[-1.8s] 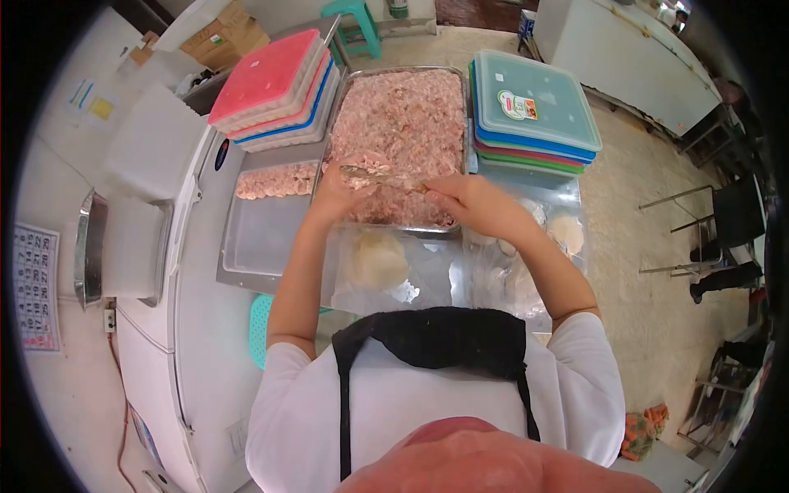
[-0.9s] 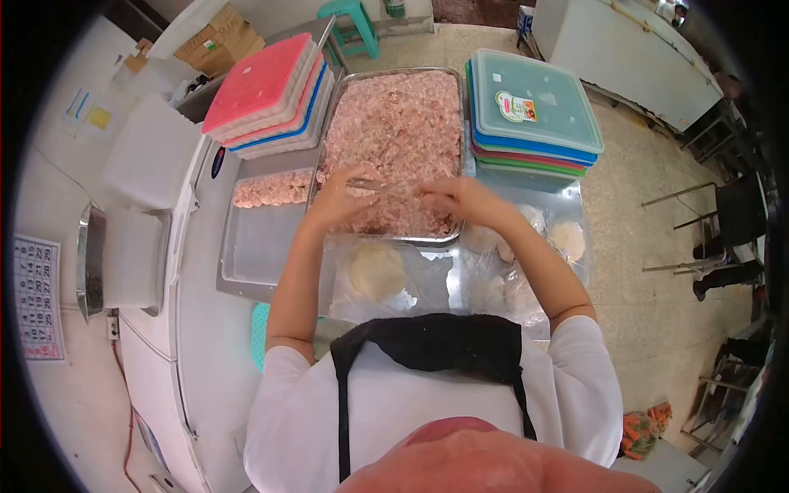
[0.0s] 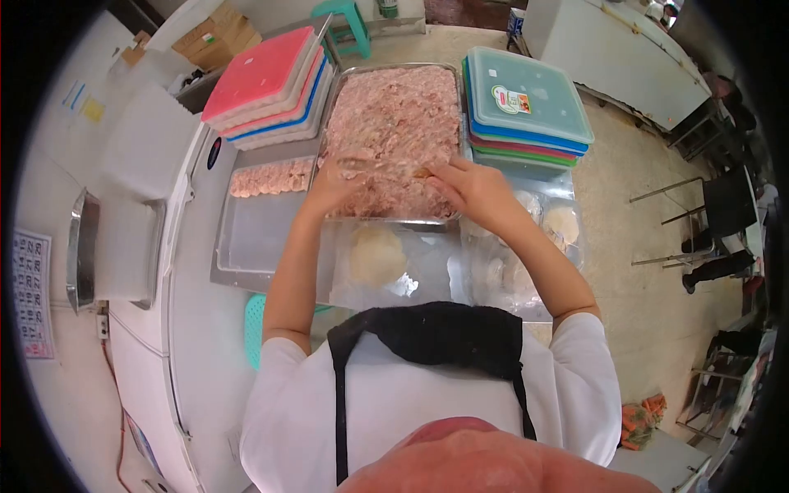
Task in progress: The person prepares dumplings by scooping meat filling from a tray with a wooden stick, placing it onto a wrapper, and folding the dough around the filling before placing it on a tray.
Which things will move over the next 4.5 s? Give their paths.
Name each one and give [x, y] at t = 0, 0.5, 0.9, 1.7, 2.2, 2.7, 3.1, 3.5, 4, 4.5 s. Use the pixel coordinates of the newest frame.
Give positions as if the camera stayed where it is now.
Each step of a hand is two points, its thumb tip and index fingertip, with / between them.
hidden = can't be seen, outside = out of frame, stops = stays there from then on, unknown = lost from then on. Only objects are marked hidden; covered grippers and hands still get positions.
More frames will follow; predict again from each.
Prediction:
wooden stick: [392, 168] [346, 191] [396, 197] [410, 203] [410, 171] [430, 111] [412, 146] [392, 120] [381, 167] [394, 212]
meat dumpling: [353, 169] [295, 181] [281, 212] [304, 195] stops
meat dumpling: hidden hidden hidden hidden hidden [375, 242] [370, 243] [361, 237] [340, 223] [365, 217]
left hand: [368, 179]/[367, 162] [306, 196]/[302, 176] [281, 221]/[276, 197] [304, 209]/[299, 183] [381, 278]/[380, 261] [369, 254]/[371, 239] [368, 251]/[370, 247] [353, 248]/[362, 239] [335, 219]/[340, 218] [360, 212]/[364, 204]
right hand: [439, 183]/[434, 170] [385, 207]/[381, 192] [405, 238]/[407, 228] [423, 237]/[430, 234] [426, 182]/[431, 184] [443, 120]/[447, 123] [432, 144]/[440, 144] [405, 122]/[417, 124] [386, 167]/[399, 167] [400, 208]/[412, 211]

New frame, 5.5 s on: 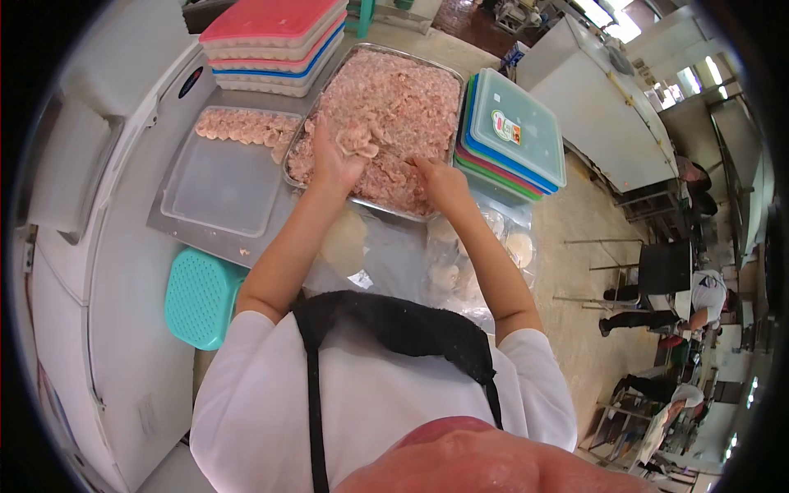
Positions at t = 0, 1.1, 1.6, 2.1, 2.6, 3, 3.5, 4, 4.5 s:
wooden stick: [397, 153] [377, 145] [373, 150] [376, 160] [415, 156] [369, 141] [300, 140] [340, 147] [383, 162]
meat dumpling: [356, 141] [345, 126] [340, 137] [344, 150] [328, 150] [331, 131] [274, 129] [245, 155] [272, 148]
left hand: [321, 120]/[350, 112] [355, 145]/[362, 104] [357, 152]/[351, 130] [358, 173]/[358, 139] [337, 173]/[332, 134] [341, 150]/[337, 125] [278, 147]/[287, 119] [242, 166]/[246, 141] [275, 157]/[275, 128]
right hand: [417, 174]/[418, 166] [410, 166]/[407, 161] [404, 175]/[400, 163] [413, 183]/[406, 171] [444, 177]/[441, 168] [411, 168]/[411, 157] [324, 166]/[330, 152] [343, 183]/[345, 178] [396, 196]/[396, 200]

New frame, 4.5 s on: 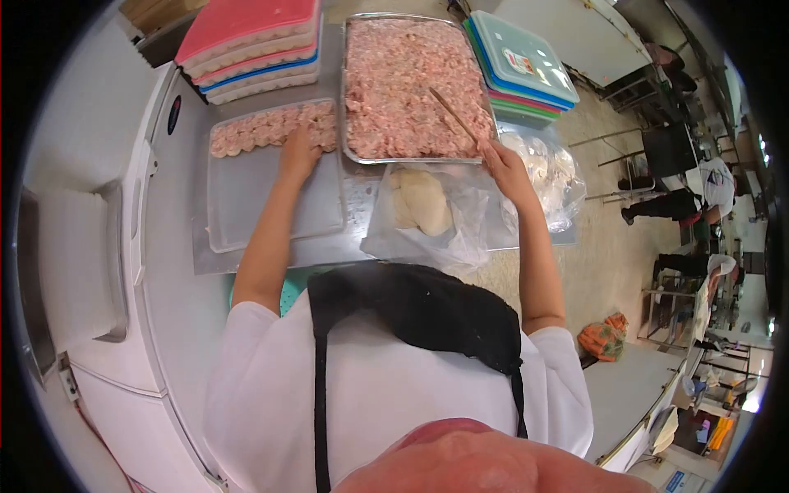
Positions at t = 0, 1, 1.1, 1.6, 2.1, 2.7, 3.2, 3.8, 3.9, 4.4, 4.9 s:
wooden stick: [456, 118] [462, 131] [458, 137] [452, 115] [448, 109] [452, 132] [467, 120] [491, 108] [488, 107] [466, 120] [488, 104]
meat dumpling: hidden hidden hidden [426, 144] [429, 189] [405, 147] [402, 114] [444, 92] [460, 93] [432, 119] [444, 119]
left hand: [319, 147]/[309, 118] [445, 220]/[448, 210] [441, 221]/[444, 211] [417, 142]/[413, 132] [425, 187]/[428, 184] [394, 136]/[398, 132] [365, 103]/[386, 88] [455, 98]/[435, 77] [469, 108]/[453, 62] [444, 132]/[436, 115] [454, 127]/[440, 93]
right hand: [483, 146]/[476, 149] [471, 130]/[474, 127] [466, 140]/[471, 137] [474, 123]/[468, 122] [458, 115]/[466, 118] [468, 133]/[464, 134] [498, 134]/[491, 124] [514, 115]/[500, 113] [516, 122]/[501, 125] [499, 129]/[489, 120] [520, 127]/[509, 119]

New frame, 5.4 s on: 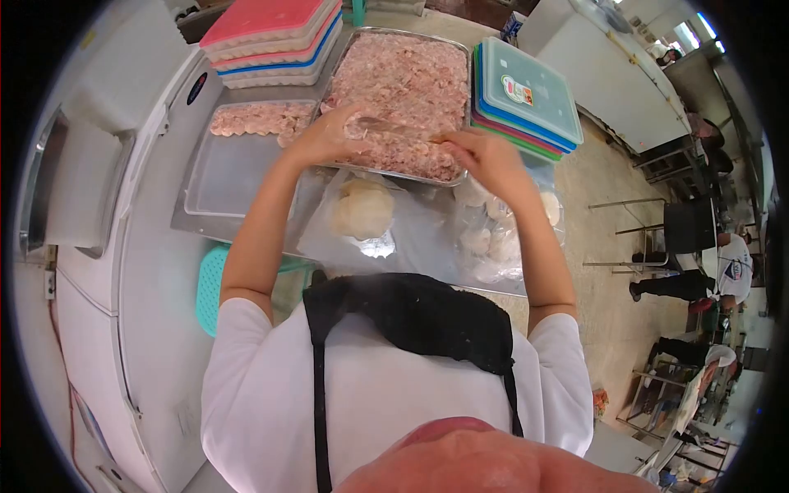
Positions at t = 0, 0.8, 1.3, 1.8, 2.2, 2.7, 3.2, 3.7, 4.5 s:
wooden stick: [401, 129] [377, 148] [390, 150] [414, 115] [461, 128] [453, 177] [456, 121] [412, 97] [387, 124]
meat dumpling: [356, 128] [248, 148] [274, 138] stops
meat dumpling: hidden hidden hidden hidden hidden [376, 190] [363, 191] [306, 172] [358, 106]
left hand: [364, 146]/[365, 113] [251, 155]/[246, 134] [279, 142]/[269, 120] [374, 190]/[379, 158] [379, 228]/[379, 217] [367, 183]/[372, 183] [359, 182]/[367, 178] [292, 160]/[304, 155] [324, 87]/[354, 78]
right hand: [453, 150]/[450, 138] [383, 178]/[380, 171] [399, 180]/[399, 177] [438, 127]/[443, 129] [482, 138]/[489, 143] [468, 183]/[481, 190] [467, 125]/[472, 130] [419, 106]/[428, 111] [400, 137]/[399, 132]

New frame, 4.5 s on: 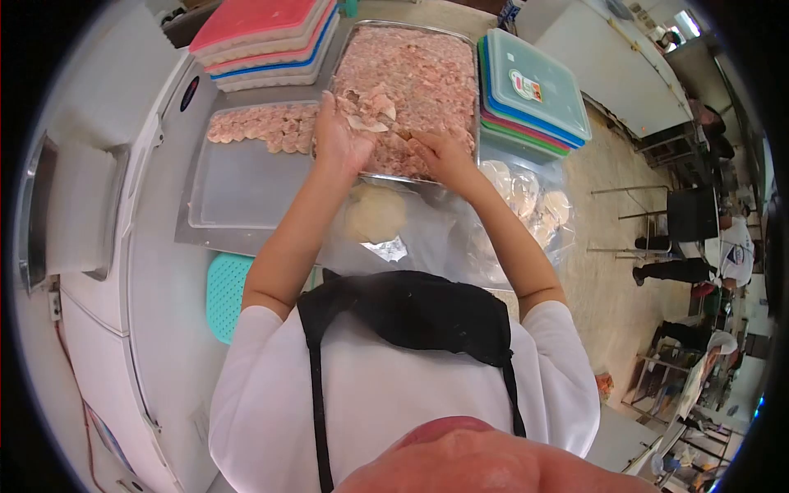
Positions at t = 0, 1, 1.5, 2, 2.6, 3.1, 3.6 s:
wooden stick: [398, 131] [455, 118] [453, 129] [431, 116] [423, 138] [459, 132] [385, 144]
meat dumpling: [367, 112] [403, 105] [388, 111] [373, 122] [400, 130] [382, 128] [347, 139]
left hand: [330, 94]/[361, 82] [422, 115]/[407, 82] [402, 128]/[387, 103] [394, 136]/[385, 117] [416, 147]/[417, 117] [400, 144]/[393, 108] [357, 151]/[351, 119]
right hand: [413, 145]/[410, 138] [485, 132]/[476, 129] [497, 135]/[501, 154] [472, 141]/[466, 127] [470, 153]/[460, 146] [491, 148]/[487, 141] [442, 161]/[438, 146]

